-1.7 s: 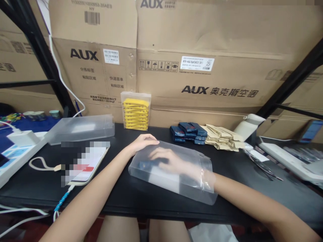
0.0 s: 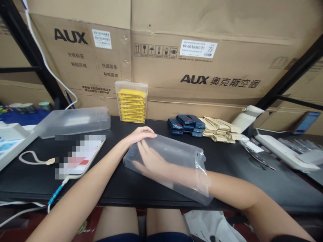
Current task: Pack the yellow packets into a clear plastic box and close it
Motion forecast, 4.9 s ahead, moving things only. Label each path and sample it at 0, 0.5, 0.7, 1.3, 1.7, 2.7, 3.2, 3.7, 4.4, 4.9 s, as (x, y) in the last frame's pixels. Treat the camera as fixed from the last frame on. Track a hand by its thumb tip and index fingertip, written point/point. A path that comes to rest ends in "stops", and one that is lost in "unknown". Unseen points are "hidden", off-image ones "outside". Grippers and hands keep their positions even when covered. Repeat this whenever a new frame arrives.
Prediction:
right hand: (134, 161)/(133, 140) (134, 162)/(132, 144) (133, 165)/(133, 147) (133, 163)/(135, 156) (134, 161)/(134, 147) (134, 161)/(134, 149) (134, 160)/(131, 143) (138, 163)/(132, 147) (186, 167)/(176, 161) (208, 151)/(205, 151)

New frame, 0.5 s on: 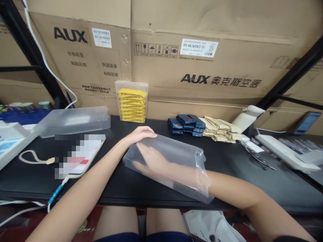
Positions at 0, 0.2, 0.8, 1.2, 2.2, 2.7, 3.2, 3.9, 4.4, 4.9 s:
clear plastic box: (167, 167) (167, 166) (167, 166) (167, 166) (166, 165) (166, 165) (166, 163) (166, 163) (164, 163) (162, 160)
right hand: (134, 162)/(132, 144) (133, 164)/(133, 146) (133, 163)/(135, 155) (134, 161)/(134, 146) (134, 161)/(134, 149) (134, 160)/(131, 143) (138, 163)/(132, 147) (186, 167)/(176, 161) (209, 150)/(205, 151) (175, 129)/(170, 123)

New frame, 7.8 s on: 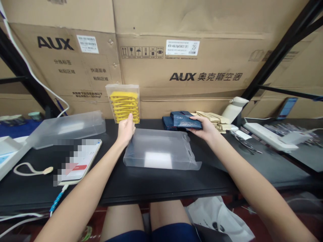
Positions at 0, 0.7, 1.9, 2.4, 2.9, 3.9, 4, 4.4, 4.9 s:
dark blue packet: (187, 122) (192, 132) (202, 144) (187, 139) (177, 144) (176, 143) (176, 143) (175, 143) (171, 136)
left hand: (134, 113)/(128, 127) (129, 128)/(127, 111) (130, 130)/(131, 129) (134, 131)/(137, 133) (133, 131)/(138, 133) (133, 130)/(139, 132) (133, 130)/(139, 131) (139, 131)/(144, 134) (143, 131)/(145, 132)
right hand: (189, 118)/(188, 115) (193, 125)/(188, 125) (198, 137)/(194, 138) (183, 134)/(181, 133) (186, 145)/(177, 135) (182, 138)/(176, 135) unknown

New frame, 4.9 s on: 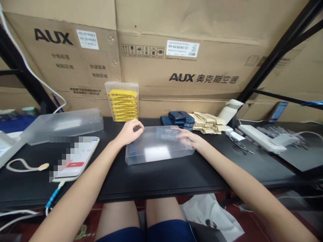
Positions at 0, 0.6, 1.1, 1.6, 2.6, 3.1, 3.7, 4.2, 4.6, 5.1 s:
clear plastic box: (159, 145) (159, 146) (158, 146) (159, 147) (158, 147) (157, 148) (158, 150) stops
dark blue packet: (169, 134) (167, 147) (157, 144) (150, 144) (148, 147) (145, 147) (143, 146) (141, 146) (138, 146) (136, 146)
right hand: (176, 138)/(171, 128) (174, 148)/(167, 142) (155, 141)/(150, 139) (150, 149)/(146, 147) (154, 136)/(149, 138) (151, 138)/(153, 143) (146, 145)/(141, 140) (143, 144)/(145, 139) (144, 146)/(143, 136) (146, 146)/(141, 133)

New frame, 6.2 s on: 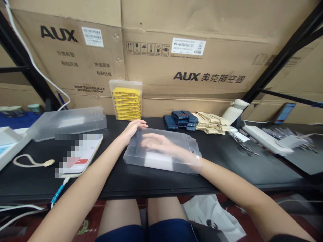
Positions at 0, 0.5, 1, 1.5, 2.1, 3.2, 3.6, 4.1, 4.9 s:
clear plastic box: (161, 151) (162, 151) (170, 157) (170, 157) (169, 156) (169, 157) stops
left hand: (143, 126)/(146, 123) (142, 127)/(146, 123) (144, 127)/(150, 122) (146, 129)/(152, 123) (145, 131)/(151, 124) (144, 135)/(153, 128) stops
right hand: (149, 147)/(142, 136) (147, 147)/(142, 133) (148, 151)/(144, 130) (148, 154)/(143, 134) (148, 150)/(145, 136) (146, 146)/(141, 142) (143, 144)/(139, 140) (146, 139)/(142, 134) (149, 138)/(145, 137)

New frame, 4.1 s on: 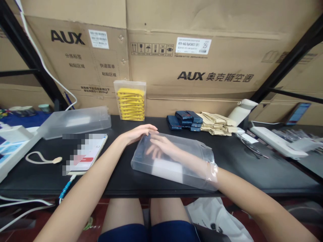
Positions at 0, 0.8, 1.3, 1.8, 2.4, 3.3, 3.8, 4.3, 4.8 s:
clear plastic box: (173, 161) (173, 160) (172, 159) (172, 159) (162, 143) (155, 149) stops
left hand: (148, 135)/(157, 131) (148, 135)/(157, 131) (154, 133)/(157, 131) (154, 134)/(157, 130) (146, 126)/(146, 125) (140, 125)/(143, 125) stops
right hand: (149, 139)/(146, 134) (153, 138)/(148, 137) (153, 137)/(148, 136) (152, 138)/(148, 136) (162, 132)/(155, 130) (183, 121)/(184, 121) (177, 130)/(174, 127) (177, 129)/(174, 127) (177, 129)/(174, 121)

